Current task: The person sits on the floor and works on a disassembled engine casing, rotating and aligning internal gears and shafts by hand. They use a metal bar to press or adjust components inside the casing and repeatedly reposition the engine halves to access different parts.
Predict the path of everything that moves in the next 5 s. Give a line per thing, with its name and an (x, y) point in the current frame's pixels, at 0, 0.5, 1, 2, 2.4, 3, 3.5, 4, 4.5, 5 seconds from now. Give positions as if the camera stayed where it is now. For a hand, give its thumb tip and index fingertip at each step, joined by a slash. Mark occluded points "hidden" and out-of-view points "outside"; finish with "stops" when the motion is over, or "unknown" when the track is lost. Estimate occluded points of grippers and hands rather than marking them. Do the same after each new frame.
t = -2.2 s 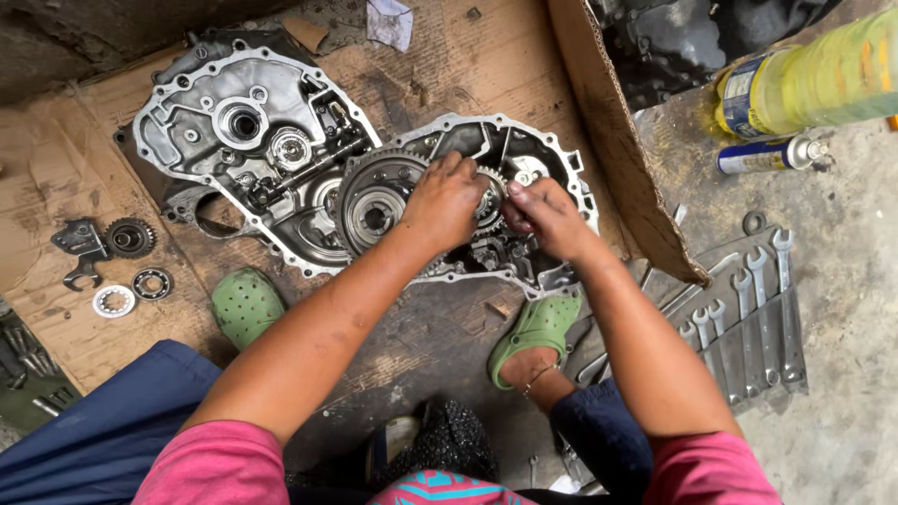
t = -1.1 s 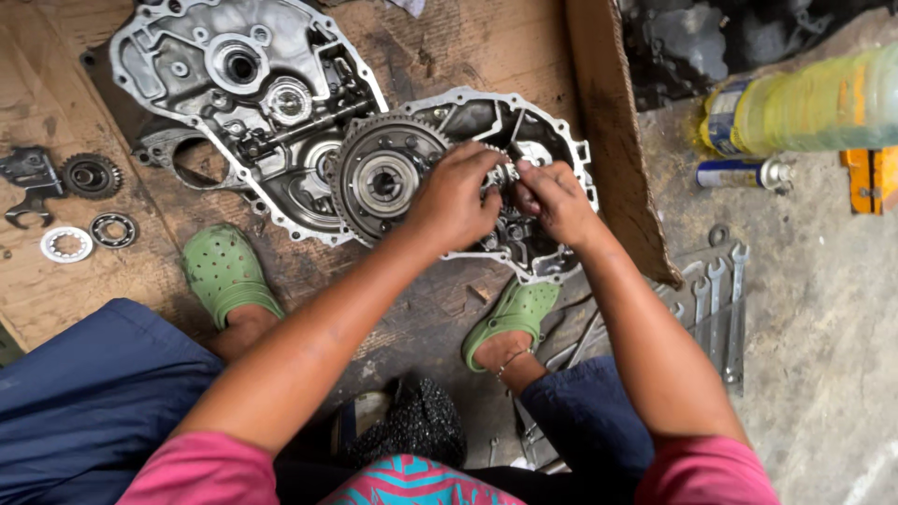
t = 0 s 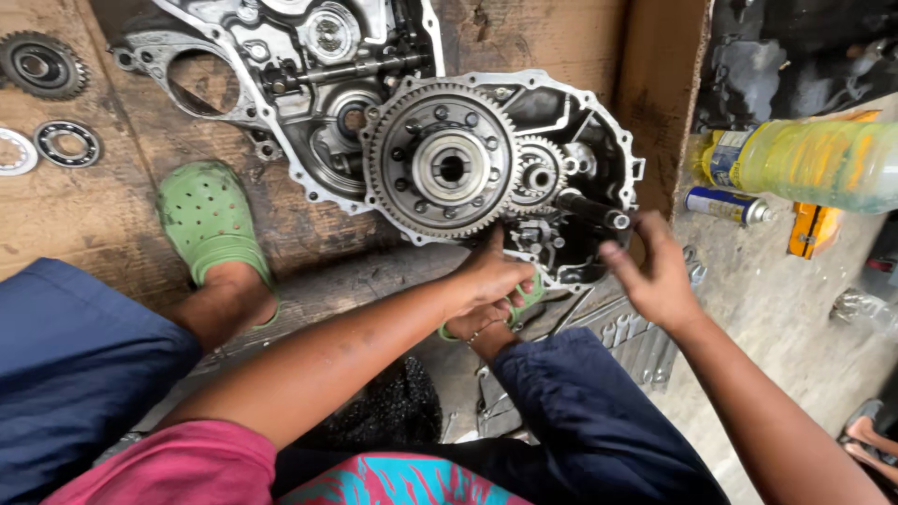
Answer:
aluminium gearbox casing half with gears: (505, 175) (504, 170) (502, 170) (508, 177) (510, 178) (507, 169) (510, 172) (508, 168) (514, 167) (520, 165)
left hand: (527, 275)/(487, 226) (507, 268)/(496, 262) (496, 277)/(490, 238) (504, 281)/(495, 240) (520, 262)/(496, 255) (521, 251)/(497, 240) (522, 251)/(498, 245) (517, 247)/(494, 233) (511, 251)/(489, 235) (507, 230)/(493, 199)
right hand: (601, 244)/(616, 224) (532, 254)/(547, 232) (528, 253)/(539, 237) (537, 262)/(545, 223) (539, 254)/(547, 220) (543, 255)/(555, 226) (544, 252)/(550, 216) (541, 247)/(554, 221) (543, 253)/(550, 221) (538, 254)/(554, 230)

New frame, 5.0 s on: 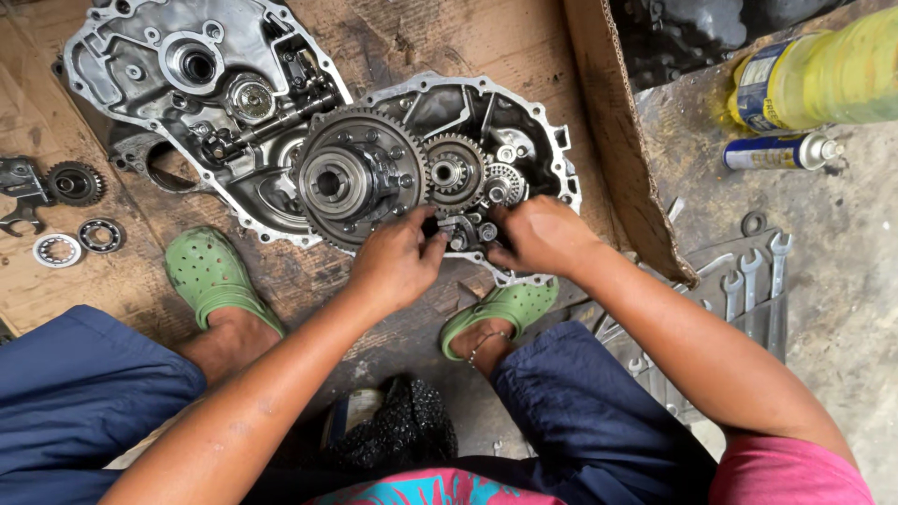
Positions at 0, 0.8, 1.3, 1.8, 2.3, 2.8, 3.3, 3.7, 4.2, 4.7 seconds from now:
aluminium gearbox casing half with gears: (442, 171) (444, 172) (442, 171) (436, 168) (431, 162) (456, 150) (449, 161) (448, 160) (456, 167) (459, 172)
large differential ring gear: (358, 177) (358, 177) (358, 177) (358, 177) (358, 177) (358, 177) (368, 164) (368, 168) (369, 189) (365, 194)
left hand: (442, 237)/(429, 210) (426, 240)/(425, 221) (422, 229)/(433, 224) (422, 245)/(426, 216) (434, 195)/(423, 233) (446, 183)/(426, 166) (413, 105)/(378, 77) (397, 139)/(366, 125) (392, 172)/(364, 144) (392, 173)/(371, 150)
right hand: (492, 255)/(508, 228) (484, 249)/(490, 214) (478, 250)/(503, 222) (476, 250)/(502, 225) (478, 229)/(506, 209) (592, 165)/(604, 156) (600, 175)/(577, 192) (584, 165)/(585, 186) (585, 161)/(585, 183) (594, 167)/(592, 181)

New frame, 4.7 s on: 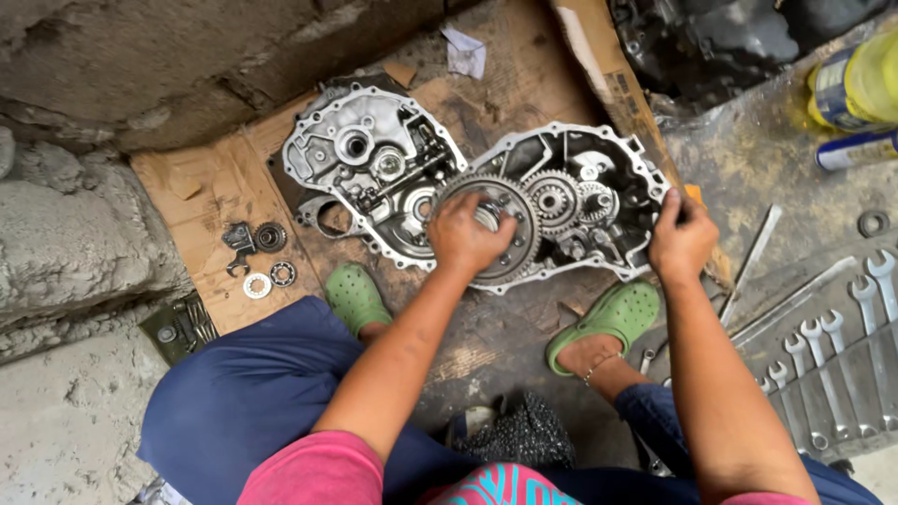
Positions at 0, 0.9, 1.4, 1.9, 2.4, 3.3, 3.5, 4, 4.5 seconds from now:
right hand: (674, 188)/(674, 202) (680, 193)/(682, 212) (678, 193)/(675, 211) (675, 192)/(672, 209) (630, 214)/(612, 217) (593, 226)/(621, 231) (596, 232)/(626, 241) (601, 230)/(630, 241) (604, 231)/(634, 243)

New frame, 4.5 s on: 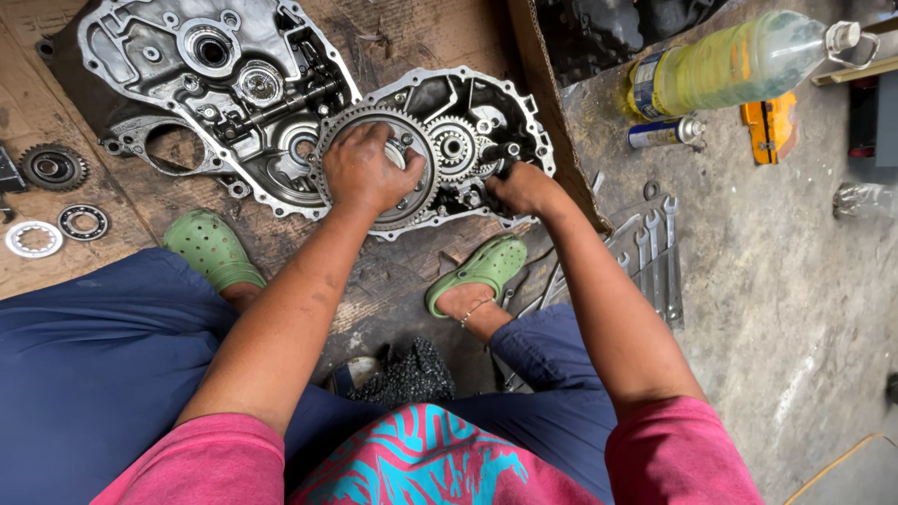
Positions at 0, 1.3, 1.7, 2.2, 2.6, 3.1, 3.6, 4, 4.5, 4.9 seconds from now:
left hand: (410, 152)/(387, 133) (403, 145)/(383, 131) (401, 139)/(381, 125) (397, 145)/(377, 130) (397, 139)/(375, 123) (394, 142)/(377, 128) (393, 142)/(377, 130) (392, 148)/(377, 131) (389, 158)/(376, 140) (387, 160)/(377, 142)
right hand: (487, 181)/(509, 195) (483, 183)/(487, 195) (476, 179)/(479, 186) (474, 188)/(482, 198) (476, 179)/(481, 186) (496, 217)/(509, 165) (480, 205)/(495, 175) (482, 209)/(497, 177) (486, 215)/(493, 178) (483, 219)/(498, 182)

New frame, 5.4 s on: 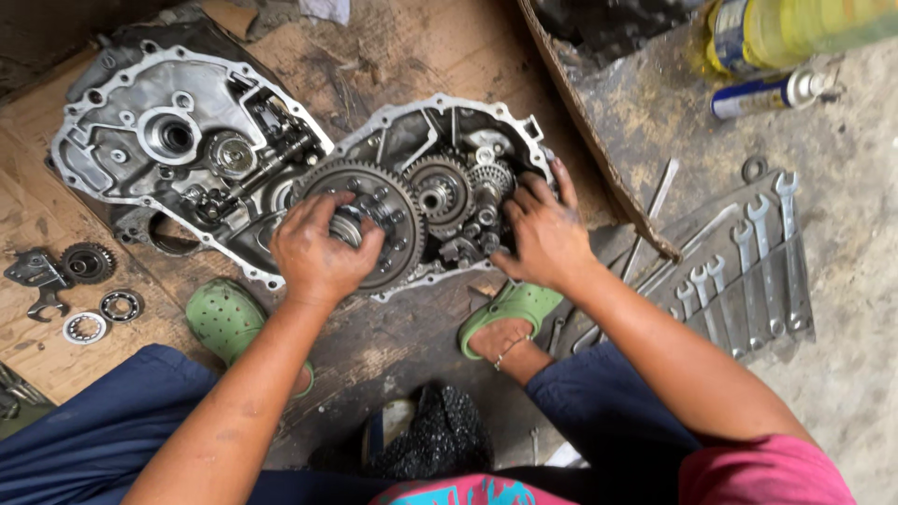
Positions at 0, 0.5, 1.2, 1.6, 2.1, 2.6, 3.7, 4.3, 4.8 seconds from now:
left hand: (364, 221)/(350, 202) (366, 221)/(350, 200) (439, 264)/(412, 214) (466, 272)/(438, 279) (455, 256)/(436, 276) (450, 255)/(435, 275) (430, 273)/(422, 276) (425, 273)/(415, 277) (418, 265)/(415, 263)

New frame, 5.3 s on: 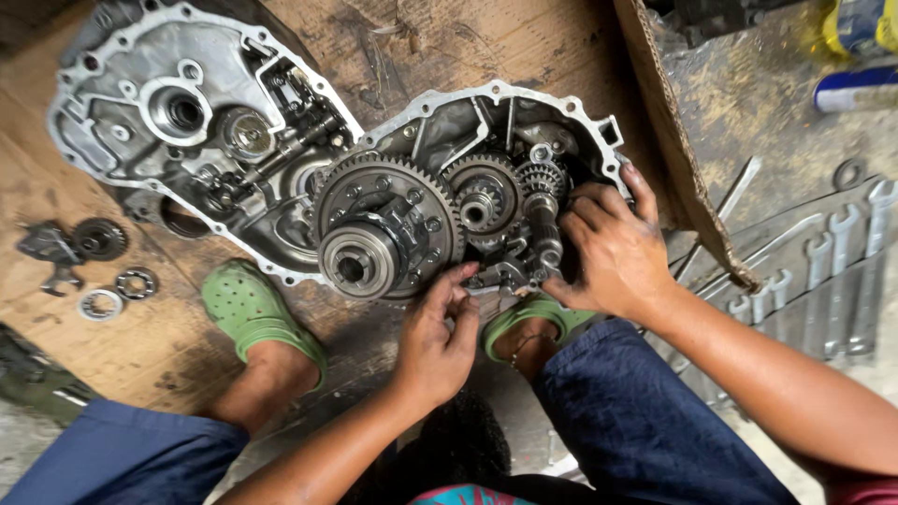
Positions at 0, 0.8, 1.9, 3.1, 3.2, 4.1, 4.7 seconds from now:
aluminium gearbox casing half with gears: (474, 194) (493, 213) (503, 215) (475, 197) (474, 195) (466, 187) (488, 190)
long splined gear shaft: (543, 217) (543, 217) (543, 217) (543, 217) (543, 217) (543, 217) (488, 159)
left hand: (475, 301)/(473, 268) (508, 340)/(501, 270) (530, 364)/(514, 273) (479, 331)/(491, 257) (477, 328)/(490, 254) (480, 307)/(481, 261) (439, 195)/(428, 185)
right hand: (549, 283)/(569, 222) (574, 287)/(581, 226) (563, 287)/(593, 228) (549, 285)/(567, 223) (548, 284)/(568, 219) (538, 273)/(563, 217) (530, 273)/(559, 213)

